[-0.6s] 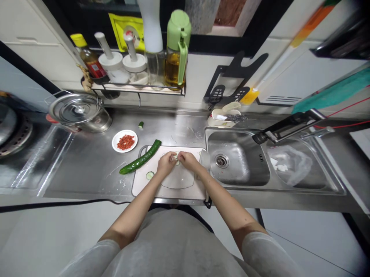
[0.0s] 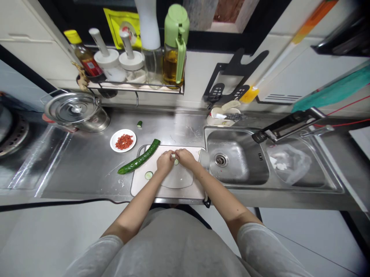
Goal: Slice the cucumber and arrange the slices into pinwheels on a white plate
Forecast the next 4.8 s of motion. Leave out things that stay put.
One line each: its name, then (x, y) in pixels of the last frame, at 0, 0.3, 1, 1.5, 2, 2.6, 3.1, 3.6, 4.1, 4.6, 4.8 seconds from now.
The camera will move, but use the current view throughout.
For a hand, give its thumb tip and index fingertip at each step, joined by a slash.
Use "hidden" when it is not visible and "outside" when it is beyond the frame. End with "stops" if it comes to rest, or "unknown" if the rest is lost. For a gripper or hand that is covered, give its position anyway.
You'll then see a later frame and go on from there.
thin cucumber slice: hidden hidden hidden hidden hidden (148, 174) (149, 175) (148, 175) (170, 177) (173, 176) (175, 177)
left hand: (172, 158)/(174, 154) (174, 158)/(173, 155) (174, 158)/(174, 158) (174, 158)/(174, 158) (150, 172)/(150, 170) (146, 177)/(144, 173) (146, 177)/(146, 176) (143, 177)/(145, 176) (169, 179)/(167, 177) (170, 171)/(173, 181) (173, 174)/(173, 177)
right hand: (177, 155)/(176, 155) (177, 156)/(177, 154) (181, 156)/(183, 154) (182, 153)/(183, 154) (211, 170)/(210, 172) (207, 180)/(207, 181) (200, 182)/(199, 183) (192, 182)/(191, 183) (175, 177)/(174, 174) (177, 174)/(178, 177) (179, 175)/(179, 178)

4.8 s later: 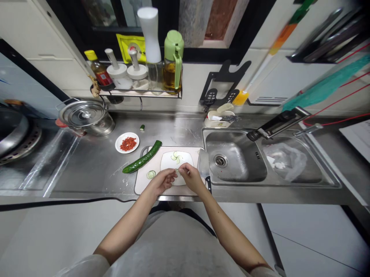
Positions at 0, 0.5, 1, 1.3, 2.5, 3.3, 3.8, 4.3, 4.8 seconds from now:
thin cucumber slice: (177, 172) (178, 166) (182, 167) (189, 167) stops
left hand: (175, 168)/(175, 172) (178, 169)/(175, 169) (183, 171)/(180, 166) (188, 169)/(187, 166) (186, 166)/(186, 165) (186, 166)/(186, 165) (186, 166)/(186, 165) (170, 172)/(170, 171) (148, 175)/(148, 175)
right hand: (180, 169)/(180, 172) (179, 171)/(180, 172) (183, 171)/(184, 173) (192, 169)/(191, 171) (191, 171)/(188, 169) (190, 171)/(187, 168) (190, 170)/(188, 166) (195, 169)/(193, 165) (190, 166)/(187, 163)

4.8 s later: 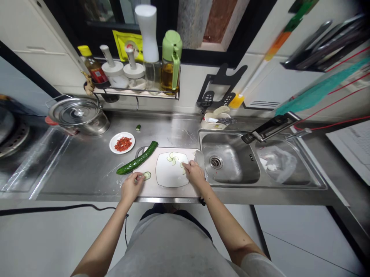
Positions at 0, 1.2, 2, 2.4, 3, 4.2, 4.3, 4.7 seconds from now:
thin cucumber slice: (147, 175) (147, 176) (148, 175) (149, 175) (150, 175) (176, 173) (176, 172) (182, 167)
left hand: (143, 177)/(142, 176) (144, 178)/(143, 174) (145, 176)/(146, 174) (146, 177)/(148, 174) (149, 175)/(150, 178) (174, 170)/(176, 169) (175, 172)/(175, 166) (183, 170)/(179, 167)
right hand: (185, 168)/(182, 164) (189, 173)/(186, 169) (193, 174)/(190, 171) (194, 177)/(191, 174) (182, 179)/(179, 176) (178, 171)/(178, 174) (179, 171)/(180, 174) (185, 167)/(186, 171)

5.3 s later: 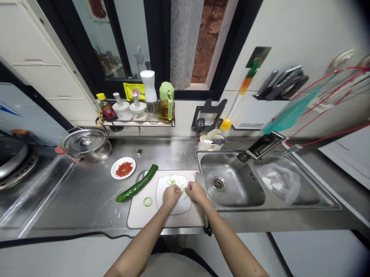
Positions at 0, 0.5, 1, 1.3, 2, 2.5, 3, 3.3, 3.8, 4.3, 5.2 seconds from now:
left hand: (181, 193)/(180, 192) (181, 191)/(180, 191) (182, 190)/(179, 191) (182, 190)/(180, 189) (183, 189)/(180, 191) (182, 189)/(180, 191) (178, 186)/(177, 188) (152, 191)/(151, 191) (138, 203)/(138, 202) (142, 204)/(142, 202) (143, 203)/(143, 200)
right hand: (188, 189)/(188, 190) (188, 189)/(188, 190) (188, 190)/(189, 188) (192, 185)/(190, 185) (190, 189)/(191, 189) (187, 194)/(187, 194) (191, 191)/(191, 191) (210, 191)/(208, 191) (215, 194)/(214, 194) (213, 196)/(212, 195) (209, 196)/(209, 197)

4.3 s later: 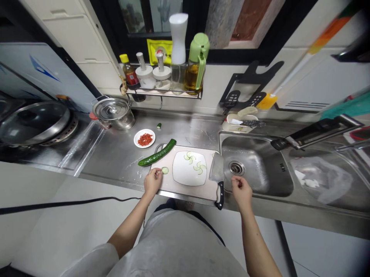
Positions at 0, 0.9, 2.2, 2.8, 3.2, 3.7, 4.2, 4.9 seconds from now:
thin cucumber slice: (165, 170) (164, 171) (177, 172) (184, 176) (186, 172) (187, 174) (188, 175) (186, 179)
left hand: (161, 173)/(160, 171) (161, 171)/(162, 170) (175, 173)/(173, 172) (182, 171)/(182, 174) (186, 173)/(183, 167) (184, 175)/(186, 170) (184, 174)/(188, 171) (183, 178)/(187, 177)
right hand: (232, 179)/(231, 178) (228, 178)/(227, 179) (188, 175)/(185, 170) (189, 175)/(187, 176) (190, 176)/(189, 179) (189, 179)/(189, 182) (190, 177)/(190, 179) (188, 184)/(187, 182)

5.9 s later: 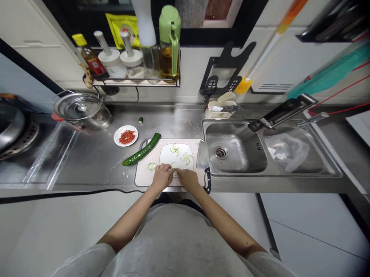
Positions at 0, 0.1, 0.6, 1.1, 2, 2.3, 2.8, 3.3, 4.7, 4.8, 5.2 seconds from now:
thin cucumber slice: (151, 166) (151, 166) (151, 166) (151, 166) (152, 166) (156, 166) (164, 164) (171, 160) (174, 166) stops
left hand: (171, 173)/(177, 169) (171, 173)/(177, 169) (159, 169)/(158, 160) (151, 168)/(150, 163) (150, 168)/(152, 167) (156, 166)/(155, 166) (161, 160)/(165, 163) (173, 164)/(170, 156) (171, 168)/(172, 170) stops
right hand: (178, 172)/(177, 170) (178, 173)/(177, 171) (183, 169)/(183, 164) (189, 167)/(188, 164) (184, 168)/(182, 165) (175, 165)/(172, 163) (170, 163)/(169, 165) (176, 164)/(175, 166) (177, 165)/(178, 166) stops

